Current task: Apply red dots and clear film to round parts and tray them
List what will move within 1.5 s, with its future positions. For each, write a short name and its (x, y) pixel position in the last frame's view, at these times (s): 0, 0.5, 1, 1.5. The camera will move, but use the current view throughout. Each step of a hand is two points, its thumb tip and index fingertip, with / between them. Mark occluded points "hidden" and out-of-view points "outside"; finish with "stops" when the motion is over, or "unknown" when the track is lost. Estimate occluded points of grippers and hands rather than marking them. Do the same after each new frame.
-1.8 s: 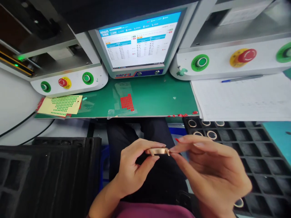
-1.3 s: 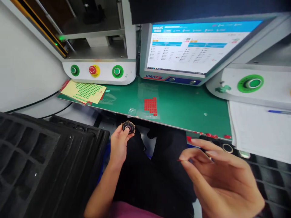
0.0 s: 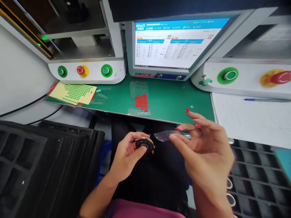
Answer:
rose-gold round watch case: (145, 145) (151, 145) (158, 140) (163, 146)
clear plastic film: (164, 136) (171, 153) (166, 154) (163, 151)
left hand: (149, 146)/(148, 142) (162, 143)/(155, 143) (163, 141)/(162, 140) (164, 149)/(169, 141)
right hand: (170, 136)/(193, 124) (180, 152)/(206, 141) (176, 153)/(200, 146) (170, 150)/(191, 142)

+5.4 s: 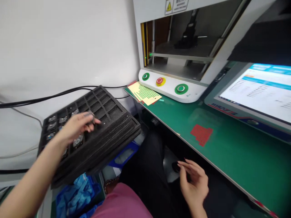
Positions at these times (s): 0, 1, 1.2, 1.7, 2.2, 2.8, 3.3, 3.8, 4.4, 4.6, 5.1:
rose-gold round watch case: hidden (201, 148) (211, 150) (224, 164) (214, 177) (224, 196) (228, 200) (228, 200) (227, 205) (233, 205) (214, 187)
clear plastic film: hidden (220, 154) (223, 155) (235, 158) stops
small red dot sticker: hidden hidden hidden hidden (240, 195) (244, 213) (241, 212) (241, 211) (231, 216) (237, 209) (217, 184)
left hand: (96, 115)/(101, 121) (208, 138)/(213, 152) (223, 142)/(224, 154) (221, 159)/(244, 167) (213, 167)/(229, 177) (218, 211)/(248, 189) (216, 212)/(256, 197) (220, 215)/(254, 196) (214, 217)/(256, 202) (220, 214)/(255, 197) (219, 186)/(224, 200)
right hand: (180, 165)/(189, 166) (227, 152)/(246, 151) (230, 152)/(245, 149) (259, 195)/outside (242, 199)/(289, 217) (245, 210)/outside (246, 210)/(280, 210) (241, 210)/(282, 211) (236, 214)/(237, 186) outside/(250, 193) (245, 202)/(250, 196)

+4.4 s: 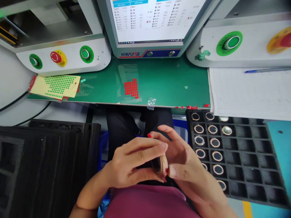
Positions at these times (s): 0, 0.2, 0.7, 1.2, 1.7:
rose-gold round watch case: (161, 165) (162, 166) (150, 150) (154, 154) (156, 152)
small red dot sticker: (167, 171) (165, 167) (150, 145) hidden hidden
left hand: (162, 180)/(169, 146) (160, 186)/(167, 139) (151, 147)/(159, 153) (160, 159)/(168, 154) (160, 157)/(168, 152)
right hand: (167, 173)/(160, 129) (175, 165)/(167, 129) (167, 147)/(167, 135) (156, 144)/(163, 139) (156, 141)/(162, 134)

